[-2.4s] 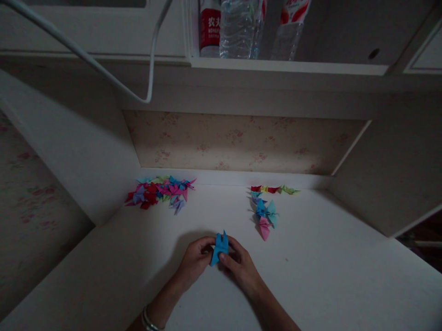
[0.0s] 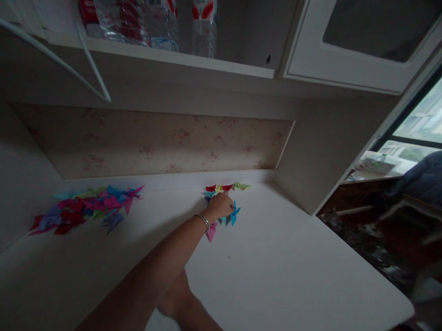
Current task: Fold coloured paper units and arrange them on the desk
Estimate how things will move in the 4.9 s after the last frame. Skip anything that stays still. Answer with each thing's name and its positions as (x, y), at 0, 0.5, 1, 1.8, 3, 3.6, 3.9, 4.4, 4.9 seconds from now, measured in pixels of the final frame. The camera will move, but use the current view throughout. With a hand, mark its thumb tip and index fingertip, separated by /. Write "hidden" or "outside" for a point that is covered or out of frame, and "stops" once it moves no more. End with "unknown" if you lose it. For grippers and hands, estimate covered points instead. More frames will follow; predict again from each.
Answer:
lavender paper crane: (113, 219) (113, 219) (113, 219) (113, 219) (155, 250) (137, 249) (129, 249) (134, 268) (145, 255)
left hand: (232, 209)/(233, 208) (227, 212)/(230, 211) (229, 209)/(228, 207) (123, 257)/(124, 263) (130, 260)/(134, 262) (128, 259)/(133, 253) (117, 254)/(126, 254) (126, 259)/(135, 264) (130, 264)/(140, 257)

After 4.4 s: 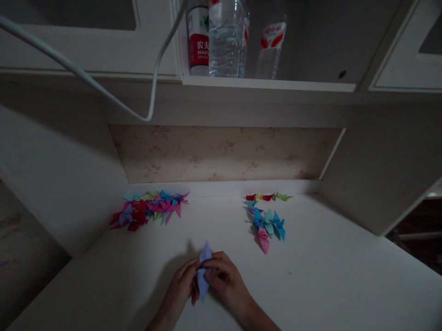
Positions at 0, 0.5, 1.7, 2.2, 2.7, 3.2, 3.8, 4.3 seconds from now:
lavender paper crane: (204, 270) (211, 259) (211, 263) (273, 268) (279, 241) (273, 239) stops
left hand: (201, 260)/(204, 267) (205, 265)/(207, 260) (207, 267)/(208, 264) (210, 272)/(211, 271) (210, 277)/(212, 277) (209, 275)/(211, 277) (212, 278)/(204, 286) (213, 279)/(203, 286)
right hand: (206, 272)/(203, 265) (214, 257)/(208, 262) (213, 261)/(211, 266) (277, 269)/(273, 271) (286, 244)/(281, 244) (282, 241)/(276, 237) (240, 281)/(237, 286) (212, 282)/(204, 283)

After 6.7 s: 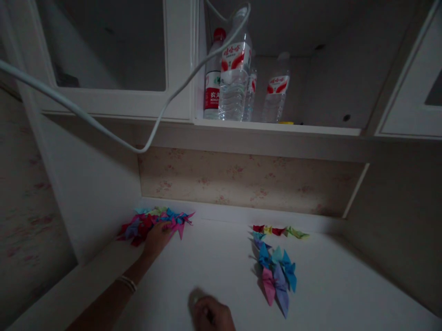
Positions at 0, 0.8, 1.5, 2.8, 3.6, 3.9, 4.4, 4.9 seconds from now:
magenta paper crane: (170, 225) (186, 320) (191, 320) (193, 314) (201, 326) (227, 300) (314, 297) (305, 301)
left hand: (171, 227)/(172, 226) (191, 302)/(192, 302) (188, 300)/(189, 292) (188, 296)/(187, 299) (197, 309)/(199, 313) (222, 296)/(220, 300) (306, 290)/(304, 293) (297, 289)/(292, 293)
right hand: (196, 304)/(194, 311) (194, 311)/(184, 318) (198, 307)/(190, 321) (200, 307)/(193, 320) (208, 309)/(202, 326) (241, 310)/(233, 319) (235, 330)/outside outside

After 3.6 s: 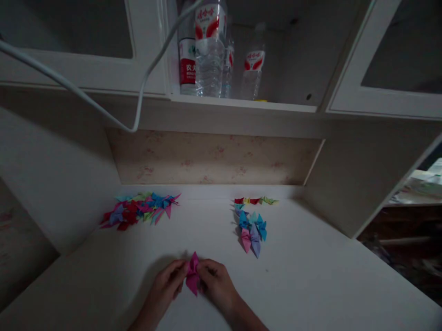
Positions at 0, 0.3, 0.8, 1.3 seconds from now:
magenta paper crane: (193, 274) (211, 252) (275, 239) (270, 245)
left hand: (189, 265)/(191, 268) (210, 251)/(208, 255) (273, 236)/(271, 239) (267, 238)/(264, 241)
right hand: (198, 263)/(194, 275) (225, 258)/(219, 266) (221, 273)/(215, 280) (221, 275)/(216, 282)

